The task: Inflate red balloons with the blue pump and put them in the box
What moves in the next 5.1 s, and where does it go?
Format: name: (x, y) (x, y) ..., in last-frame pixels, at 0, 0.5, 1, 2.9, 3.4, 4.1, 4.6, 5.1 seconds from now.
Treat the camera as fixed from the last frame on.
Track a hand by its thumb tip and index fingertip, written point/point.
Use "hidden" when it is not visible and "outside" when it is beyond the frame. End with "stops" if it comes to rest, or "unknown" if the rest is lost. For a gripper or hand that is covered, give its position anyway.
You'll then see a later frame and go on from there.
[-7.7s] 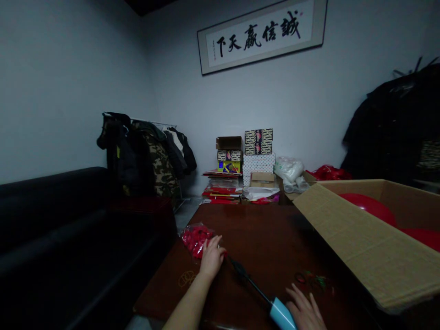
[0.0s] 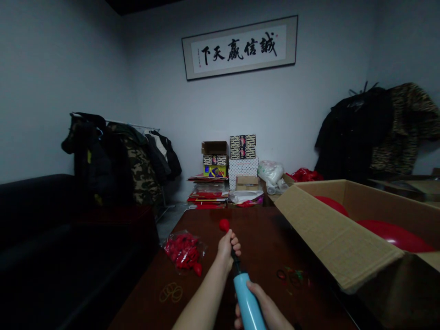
blue hand pump: (245, 293) (249, 308) (255, 292) (249, 294) (251, 312) (248, 294) (259, 320) (259, 314)
red balloon: (224, 225) (211, 218) (230, 227) (228, 230) (220, 233) (228, 237) (223, 233) (235, 245)
left hand: (233, 228)/(233, 238) (221, 222)/(218, 230) (238, 235)/(238, 245) (234, 241)/(234, 250) (225, 241)/(224, 247) (233, 248)/(232, 256) (230, 244)/(229, 248) (239, 256)/(237, 261)

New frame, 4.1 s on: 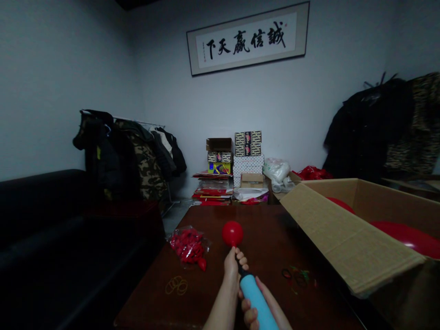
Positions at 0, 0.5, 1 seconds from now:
blue hand pump: (252, 291) (263, 318) (263, 311)
red balloon: (232, 234) (227, 230) (239, 242)
left hand: (237, 245)/(236, 252) (234, 241)/(233, 245) (243, 253)/(241, 258)

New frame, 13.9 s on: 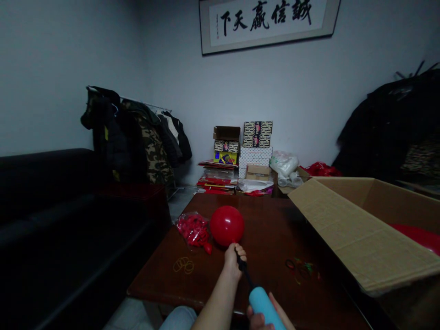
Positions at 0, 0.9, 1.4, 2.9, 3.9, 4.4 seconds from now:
blue hand pump: (261, 302) (260, 302) (261, 295) (261, 285) (267, 305) (262, 282)
left hand: (238, 244)/(236, 247) (237, 237)/(235, 239) (238, 238)/(235, 242) (241, 237)/(239, 240) (241, 236)/(239, 239) (246, 239)/(244, 243)
right hand: (265, 291)/(248, 312) (266, 292)/(256, 310) (266, 283)/(250, 303) (267, 274)/(251, 290) unknown

